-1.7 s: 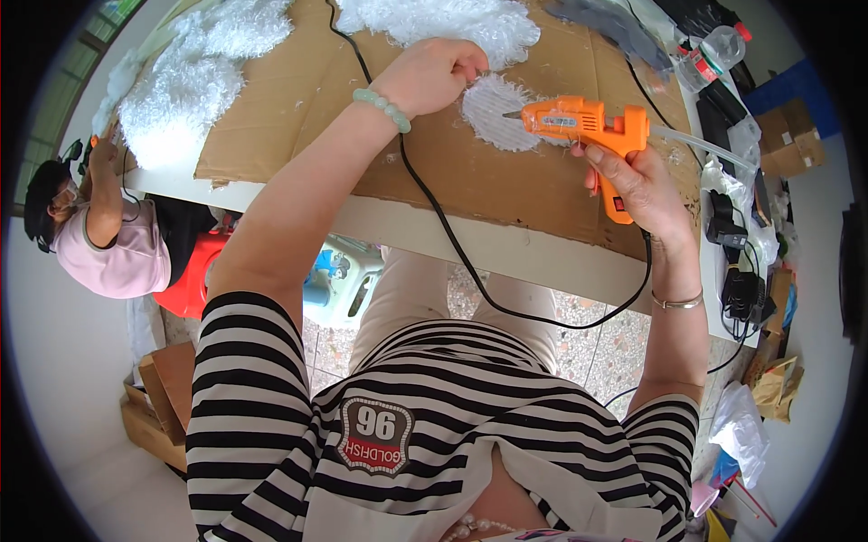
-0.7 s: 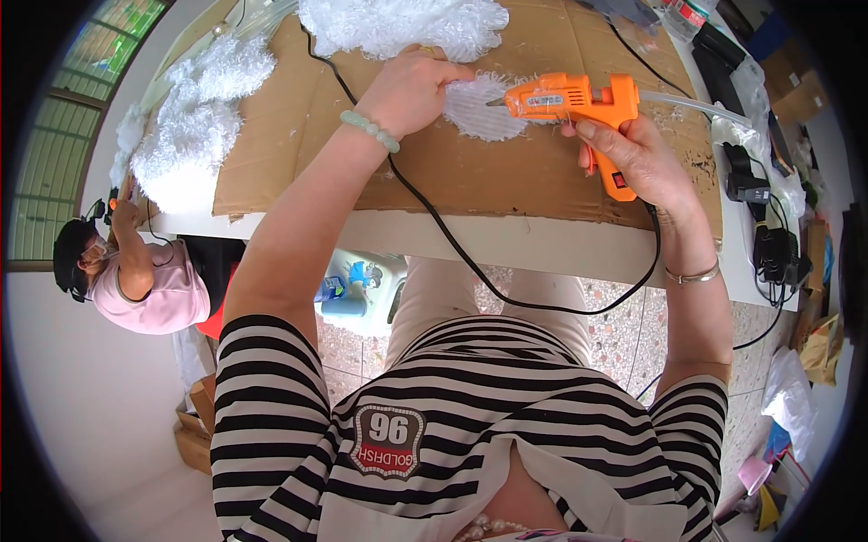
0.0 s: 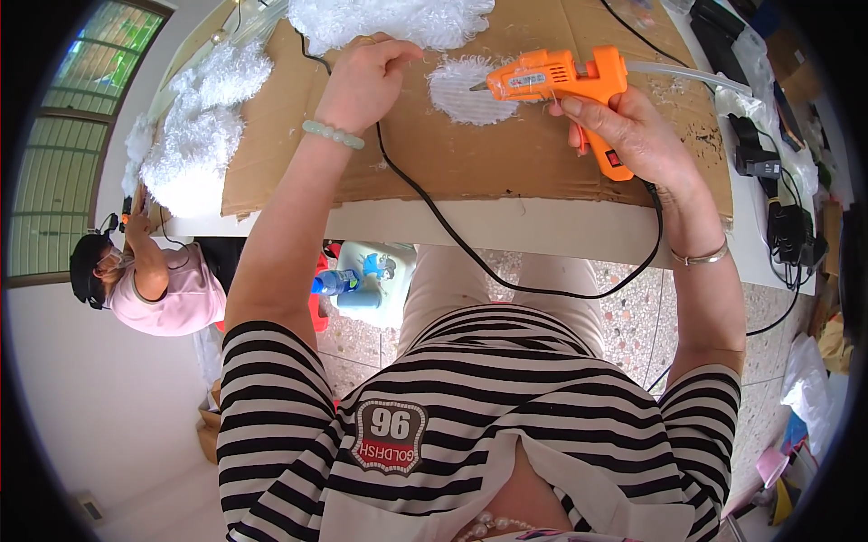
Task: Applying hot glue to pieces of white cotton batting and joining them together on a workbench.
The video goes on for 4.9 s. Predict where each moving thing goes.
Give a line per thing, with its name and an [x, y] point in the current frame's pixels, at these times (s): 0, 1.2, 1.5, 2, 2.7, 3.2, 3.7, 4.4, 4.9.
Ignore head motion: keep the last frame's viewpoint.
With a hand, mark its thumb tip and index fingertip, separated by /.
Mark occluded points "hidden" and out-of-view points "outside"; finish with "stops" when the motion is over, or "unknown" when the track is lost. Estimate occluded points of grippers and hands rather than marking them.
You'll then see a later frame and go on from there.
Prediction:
orange hot glue gun: [572, 81] [572, 82] [571, 83] [571, 85] [536, 83] [548, 89] [563, 96] [604, 83] [604, 97]
white fluffy batting piece: [475, 89] [472, 86] [482, 88] [483, 87] [482, 87] [486, 78] [493, 79] [501, 79] [505, 80]
left hand: [402, 63]/[423, 63] [418, 85]/[417, 72] [434, 89]/[432, 73] [452, 79]/[445, 56] [446, 97]/[451, 65] [450, 88]/[448, 72] [450, 95]/[458, 79] [462, 97]/[460, 94] [479, 111]/[471, 94]
right hand: [567, 104]/[557, 106] [565, 102]/[555, 115] [566, 105]/[554, 110] [562, 104]/[564, 124] [526, 106]/[533, 115] [540, 116]/[556, 129] [557, 121]/[562, 131] [601, 117]/[592, 104] [601, 131]/[591, 114]

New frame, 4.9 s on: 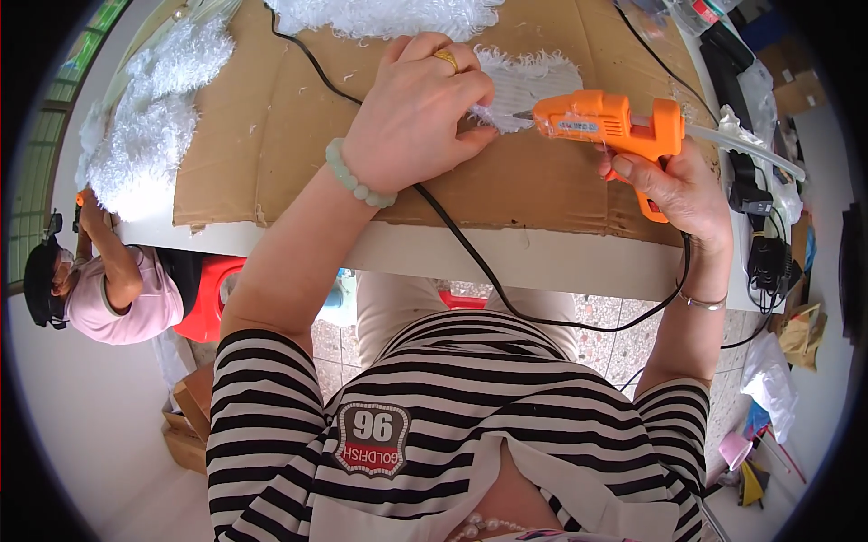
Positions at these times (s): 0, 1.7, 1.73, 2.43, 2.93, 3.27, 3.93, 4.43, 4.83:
orange hot glue gun: [624, 126] [648, 112] [649, 112] [619, 124] [591, 119] [626, 111] [619, 85] [634, 97] [683, 90]
left hand: [481, 120]/[476, 101] [473, 107]/[468, 113] [473, 107]/[468, 113] [471, 108]/[477, 106] [461, 102]/[478, 78] [452, 91]/[466, 63] [442, 71]/[454, 59] [454, 88]/[466, 57] [492, 122]/[495, 111]
right hand: [617, 163]/[605, 139] [630, 150]/[620, 125] [632, 148]/[622, 123] [613, 159]/[604, 135] [589, 155]/[581, 134] [616, 146]/[604, 127] [610, 117]/[595, 104] [629, 128]/[616, 118] [673, 120]/[655, 107]

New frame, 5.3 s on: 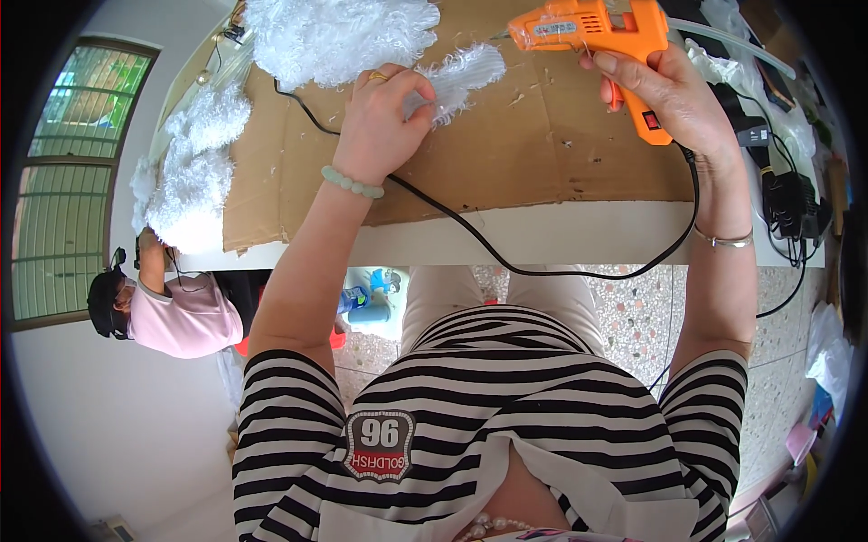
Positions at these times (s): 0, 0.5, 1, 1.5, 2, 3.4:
left hand: [423, 102]/[423, 93] [465, 105]/[458, 97] [437, 94]/[435, 90] [428, 84]/[429, 72] [435, 104]/[425, 94] [425, 60]/[439, 60]

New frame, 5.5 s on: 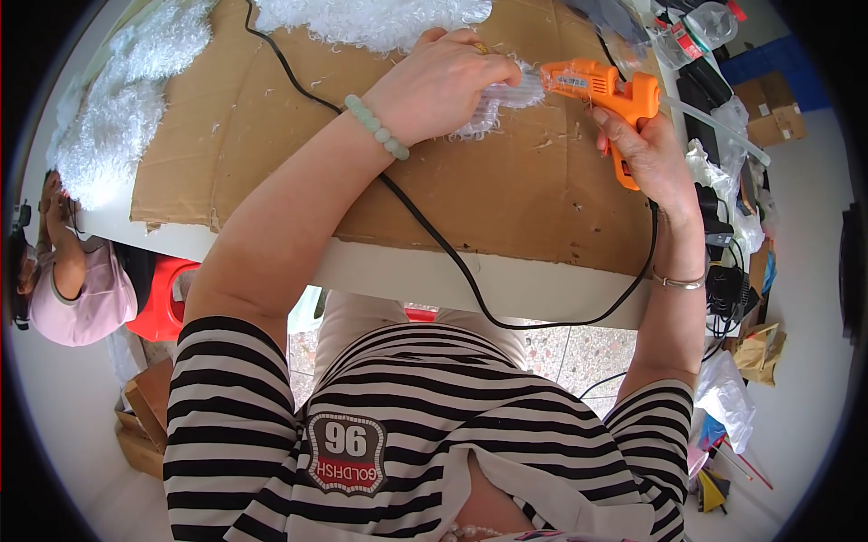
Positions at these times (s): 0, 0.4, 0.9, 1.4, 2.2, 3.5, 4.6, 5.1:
orange hot glue gun: [614, 92] [620, 101] [624, 112] [620, 116] [597, 113] [613, 112] [662, 89] [670, 90]
white fluffy batting piece: [499, 98] [501, 95] [502, 96] [500, 96] [498, 94] [494, 92] [506, 76] [523, 85]
left hand: [475, 80]/[506, 82] [472, 85]/[498, 91] [475, 78]/[500, 87] [481, 94]/[497, 96] [477, 87]/[501, 63] [465, 68]/[492, 66] [493, 96]/[492, 75] [508, 97]/[506, 83]
right hand: [601, 115]/[593, 113] [606, 126]/[600, 118] [611, 139]/[604, 123] [607, 144]/[599, 128] [587, 143]/[579, 132] [605, 136]/[598, 127] [655, 89]/[627, 85] [662, 88]/[634, 86]

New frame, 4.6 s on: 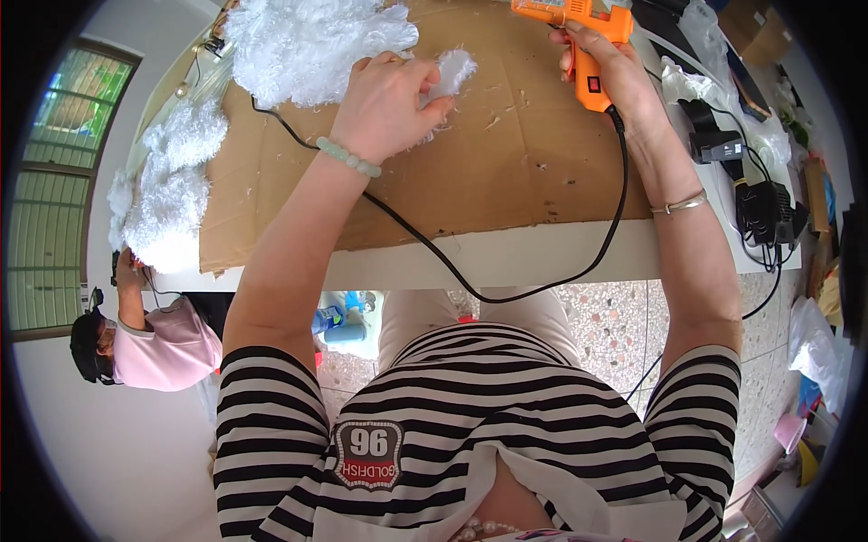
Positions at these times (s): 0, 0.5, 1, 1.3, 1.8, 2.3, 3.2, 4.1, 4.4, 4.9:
orange hot glue gun: [583, 22] [587, 18] [591, 16] [594, 15] [591, 14] [591, 14] [589, 15] [590, 14] [591, 16] [611, 18]
white fluffy batting piece: [443, 81] [464, 82] [440, 90] [447, 83] [440, 85] [436, 97] [431, 103] [416, 105] stops
left hand: [443, 102]/[434, 85] [459, 97]/[451, 86] [430, 81]/[429, 76] [455, 69]/[442, 68] [441, 74]/[434, 64] [435, 78]/[446, 69] [406, 68]/[445, 49] [419, 62]/[444, 43] [409, 35]/[414, 27] [412, 115]/[403, 71]
right hand: [573, 25]/[554, 36] [574, 21]/[556, 34] [574, 17]/[556, 34] [580, 18]/[561, 31] [577, 18]/[558, 28] [575, 20]/[557, 28] [575, 20]/[557, 31] [579, 18]/[558, 29] [583, 15]/[559, 22] [612, 14]/[586, 16]

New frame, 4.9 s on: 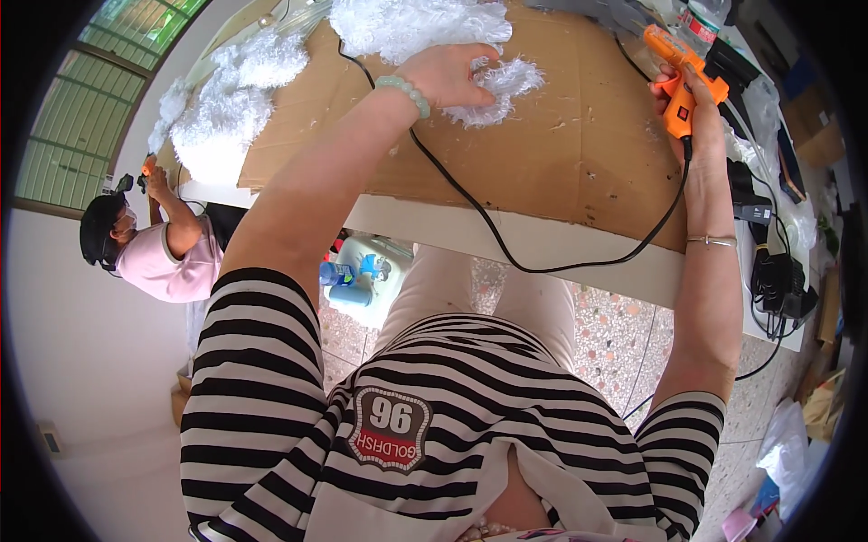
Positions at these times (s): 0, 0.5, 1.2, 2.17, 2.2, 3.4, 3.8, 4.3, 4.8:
orange hot glue gun: [685, 70] [703, 75] [694, 75] [669, 61] [680, 63] [660, 54] [650, 54] [633, 58] [634, 60]
white fluffy batting piece: [498, 91] [486, 72] [260, 114] [255, 132] stops
left hand: [489, 101]/[491, 61] [483, 83]/[493, 30] [251, 91]/[243, 75] [630, 522]/outside outside unknown
right hand: [686, 67]/[664, 62] [704, 74]/[684, 70] [698, 75]/[677, 72] [672, 67]/[648, 62] [678, 69]/[652, 63] [652, 71]/[639, 57] [636, 77]/[632, 59] [615, 85]/[616, 68] [615, 84]/[618, 85]

